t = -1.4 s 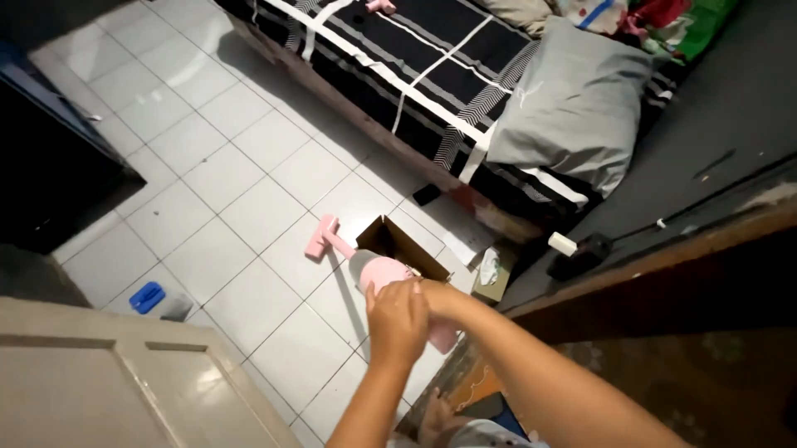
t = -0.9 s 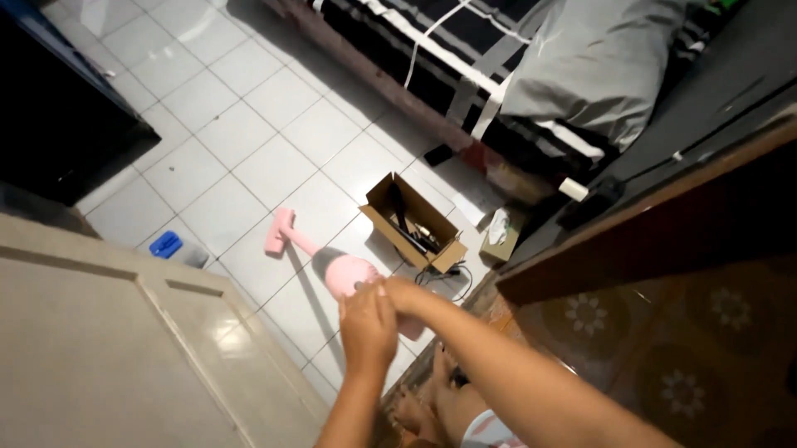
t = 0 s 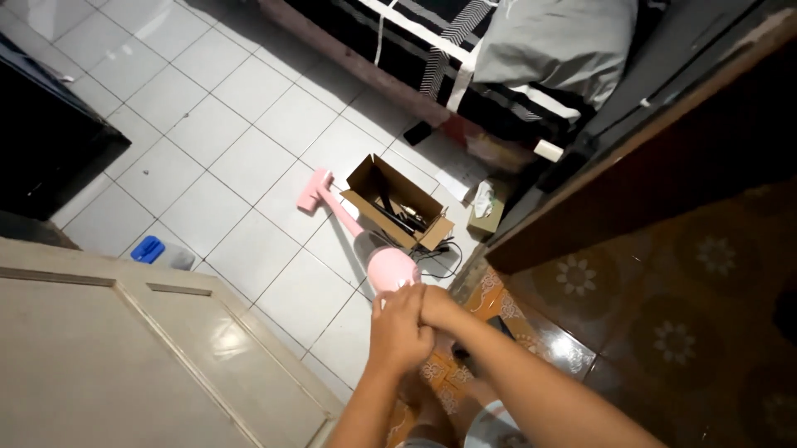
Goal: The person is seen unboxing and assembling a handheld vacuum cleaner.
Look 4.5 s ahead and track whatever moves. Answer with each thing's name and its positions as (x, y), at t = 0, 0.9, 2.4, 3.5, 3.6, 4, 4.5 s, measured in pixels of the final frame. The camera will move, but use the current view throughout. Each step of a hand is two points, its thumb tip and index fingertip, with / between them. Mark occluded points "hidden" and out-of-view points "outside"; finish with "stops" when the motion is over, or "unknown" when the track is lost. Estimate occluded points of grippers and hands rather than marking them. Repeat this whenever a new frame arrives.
pink handheld vacuum cleaner: (382, 259) (560, 344) (444, 336) (521, 352) (520, 357) (550, 333) (530, 297)
left hand: (423, 327)/(420, 284) (667, 402)/(640, 355) (528, 335)/(495, 300) (607, 343)/(571, 309) (607, 348)/(570, 314) (656, 323)/(609, 281) (613, 334)/(594, 290)
right hand: (401, 313)/(399, 302) (581, 378)/(570, 381) (486, 326)/(497, 322) (599, 319)/(609, 318) (600, 318)/(612, 318) (607, 317)/(622, 316) (550, 311)/(551, 316)

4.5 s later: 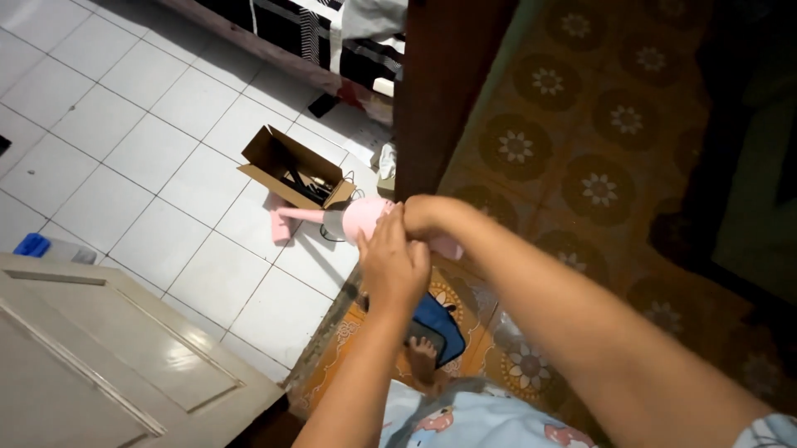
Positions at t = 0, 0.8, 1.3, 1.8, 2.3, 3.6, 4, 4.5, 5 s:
pink handheld vacuum cleaner: (355, 221) (362, 254) (359, 238) (345, 240) (342, 240) (312, 244) (301, 246) (253, 261) (227, 277)
left hand: (414, 242)/(397, 204) (430, 281)/(415, 232) (407, 261)/(400, 216) (397, 267)/(384, 220) (385, 264)/(373, 221) (258, 199)/(303, 185) (292, 265)/(285, 171) (299, 297)/(172, 167) (275, 283)/(186, 187)
right hand: (387, 235)/(396, 242) (406, 275)/(416, 272) (392, 249)/(391, 264) (386, 248)/(399, 268) (373, 247)/(401, 269) (341, 261)/(304, 229) (264, 215)/(262, 226) (206, 230)/(211, 207) (193, 262)/(200, 241)

